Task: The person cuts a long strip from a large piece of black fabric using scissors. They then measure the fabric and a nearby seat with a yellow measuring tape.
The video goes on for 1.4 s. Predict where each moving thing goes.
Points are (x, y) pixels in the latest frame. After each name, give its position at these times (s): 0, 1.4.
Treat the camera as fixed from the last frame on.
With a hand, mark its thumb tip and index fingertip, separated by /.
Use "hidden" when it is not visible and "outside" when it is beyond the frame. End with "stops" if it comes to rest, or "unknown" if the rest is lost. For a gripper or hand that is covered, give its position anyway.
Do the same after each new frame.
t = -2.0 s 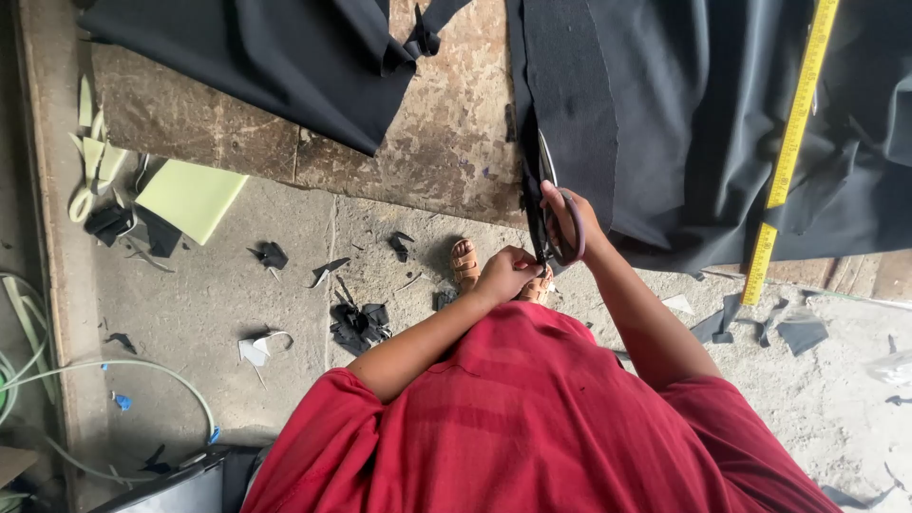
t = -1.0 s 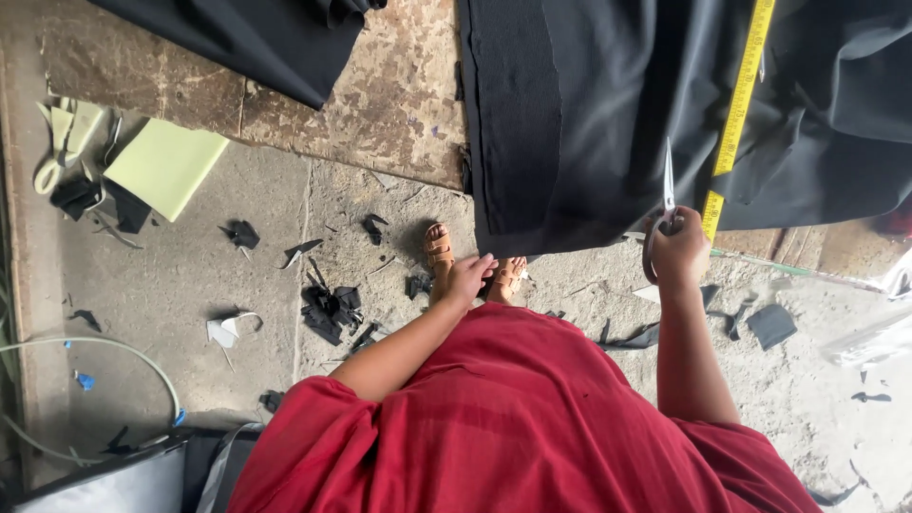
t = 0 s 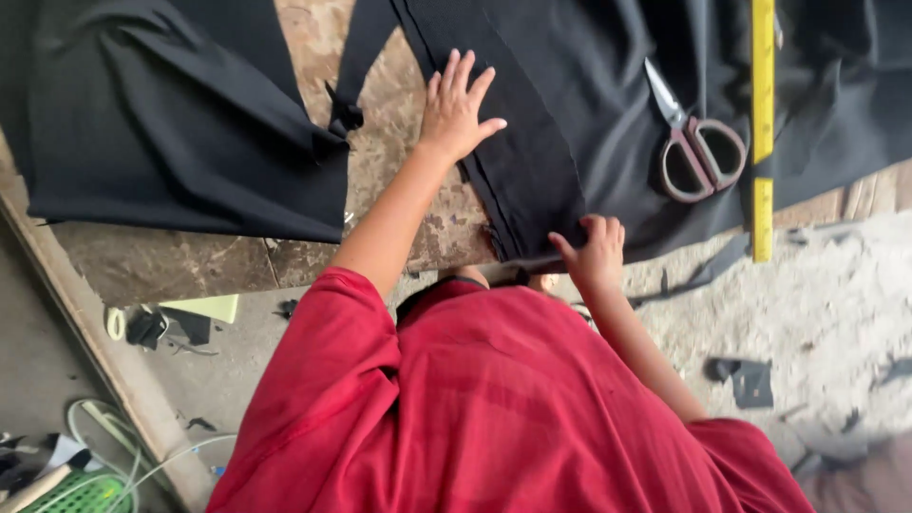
long black fabric strip: (506, 121) (522, 191)
left hand: (502, 121)/(491, 69) (529, 277)/(532, 281)
right hand: (553, 236)/(585, 221) (565, 289)/(600, 276)

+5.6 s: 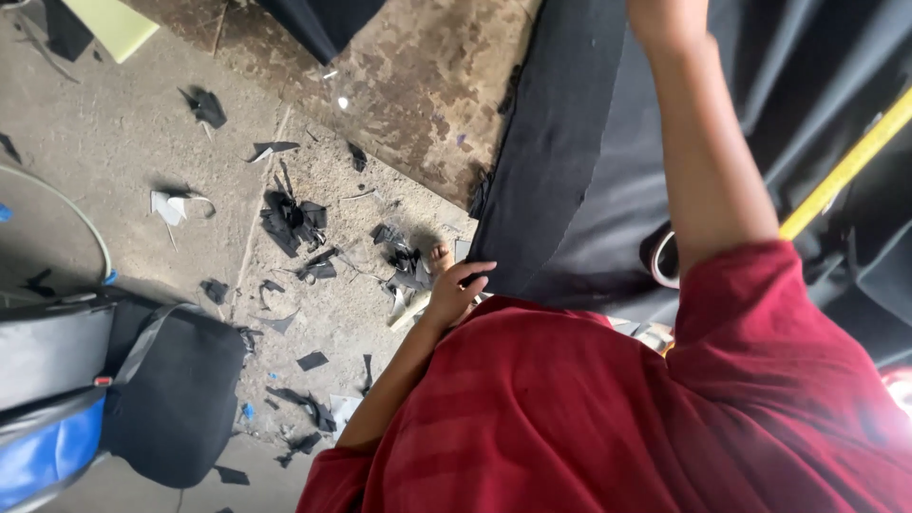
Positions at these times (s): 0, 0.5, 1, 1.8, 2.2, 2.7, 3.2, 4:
scissors with maroon handles: (661, 256) (706, 232) (675, 319) (503, 341) (505, 338) (519, 319) (534, 309) (559, 287)
long black fabric strip: (559, 121) (545, 162) (544, 155) (544, 181) (543, 179) (544, 176) (548, 163) (554, 153)
left hand: (487, 276)/(494, 262) (492, 283)/(500, 268) (491, 288)/(497, 268) (496, 297)/(503, 271) stops

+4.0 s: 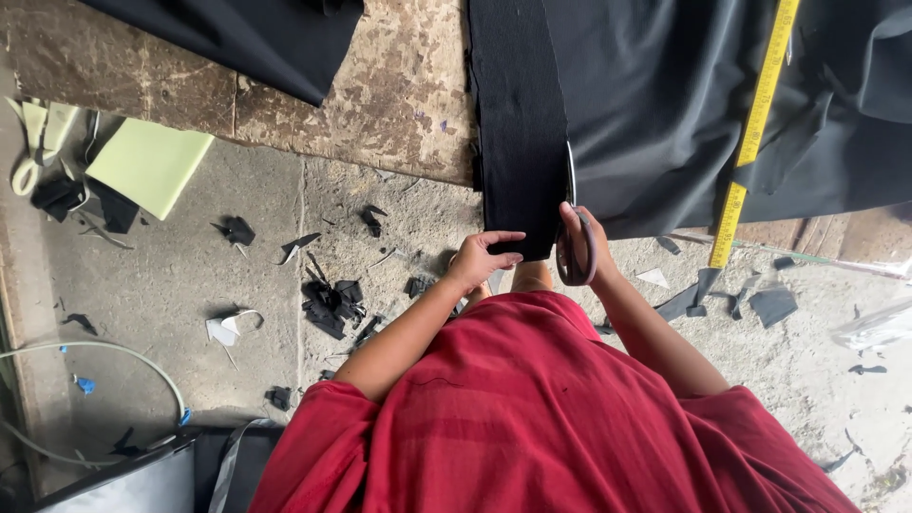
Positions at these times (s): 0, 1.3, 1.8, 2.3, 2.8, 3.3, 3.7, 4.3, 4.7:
scissors with maroon handles: (573, 217) (580, 158) (579, 124) (574, 97) (567, 65) (560, 37) (555, 17) outside outside
long black fabric strip: (520, 107) (514, 72) (513, 64) (509, 55) (505, 46) (500, 29) (500, 26) (496, 19) (493, 10)
left hand: (524, 258)/(522, 232) (528, 254)/(523, 229) (524, 256)/(520, 231) (521, 258)/(517, 232) (518, 262)/(514, 236) (517, 261)/(514, 238) (513, 269)/(511, 244) (506, 277)/(505, 255) (498, 280)/(500, 258)
right hand: (563, 203)/(557, 223) (567, 140)/(563, 165) (562, 109)/(564, 132) (556, 81)/(556, 113) (554, 47)/(555, 76) (541, 19)/(548, 57) outside/(534, 37) outside outside

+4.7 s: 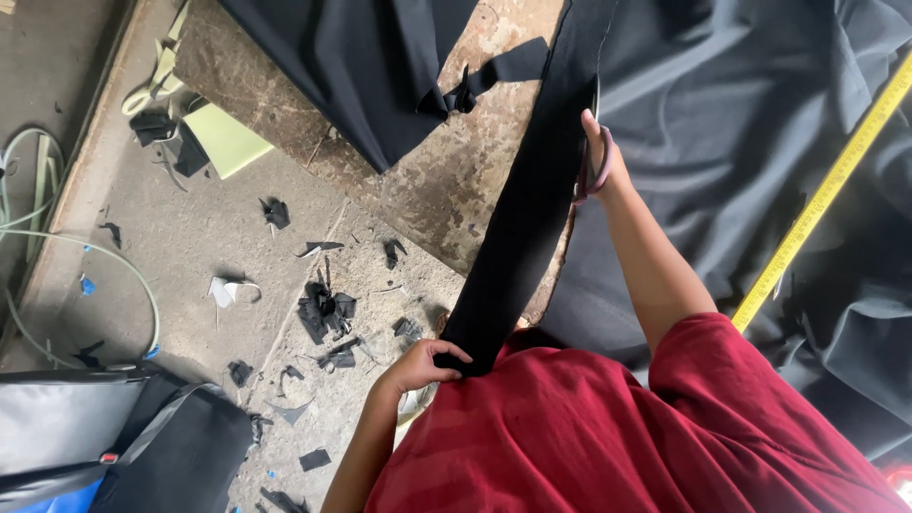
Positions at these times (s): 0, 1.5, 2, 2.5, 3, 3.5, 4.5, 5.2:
scissors with maroon handles: (594, 138) (610, 57) (615, 41) (621, 20) (626, 3) outside (682, 7) (667, 10)
long black fabric strip: (543, 168) (542, 155) (541, 158) (536, 158) (533, 163) (527, 169) (511, 190) hidden
left hand: (460, 379)/(470, 361) (454, 374)/(469, 360) (446, 375)/(463, 361) (443, 374)/(458, 359) (437, 381)/(452, 366) (432, 385)/(449, 370) (417, 423)/(428, 409) unknown
right hand: (574, 110)/(570, 137) (610, 18)/(592, 70) (611, 2)/(599, 47) outside/(605, 21) outside outside outside/(666, 22) (651, 24)/(679, 26)

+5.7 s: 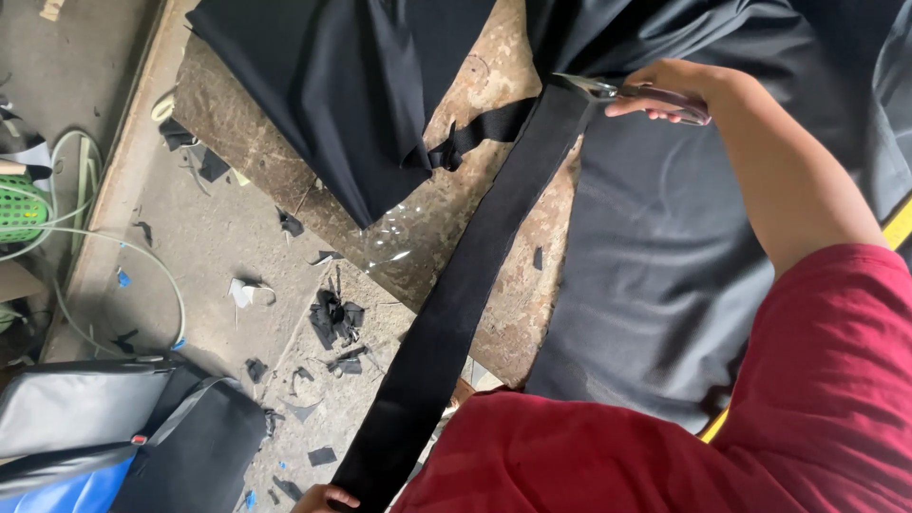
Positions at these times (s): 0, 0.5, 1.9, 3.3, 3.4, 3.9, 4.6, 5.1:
scissors with maroon handles: (631, 94) (583, 92) (641, 134) stops
long black fabric strip: hidden (452, 284) (425, 297) (464, 223) (462, 222) (436, 217) (431, 212) (436, 208)
right hand: (606, 110)/(637, 112) (571, 118)/(599, 99) (538, 118)/(565, 100) (625, 382)/(661, 390) (619, 384)/(656, 389) (593, 386)/(615, 394) (609, 396)/(629, 396) (601, 389)/(625, 394)

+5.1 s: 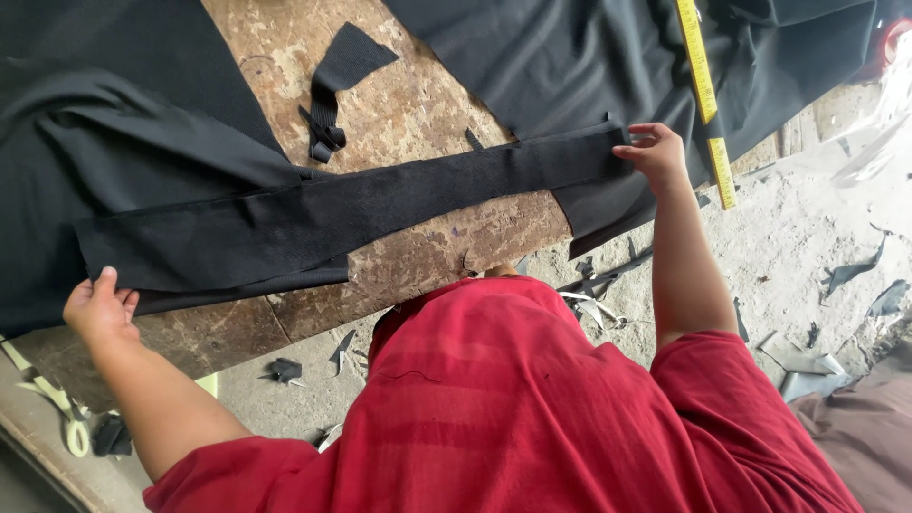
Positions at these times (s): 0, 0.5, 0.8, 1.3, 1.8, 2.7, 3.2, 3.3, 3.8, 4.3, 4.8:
scissors with maroon handles: outside outside outside outside (490, 21) (570, 197) (570, 195) (566, 193) (552, 196) (554, 199) (565, 204)
long black fabric strip: (359, 204) (348, 205) (374, 194) (374, 194) (374, 194) (383, 193) stops
left hand: (108, 262)/(110, 268) (121, 273)/(86, 277) (384, 239)/(375, 234) (484, 213)/(480, 207) (488, 192)/(500, 202) (484, 197)/(483, 195) stops
right hand: (611, 148)/(627, 131) (622, 136)/(636, 127) (609, 63)/(624, 48) outside unknown

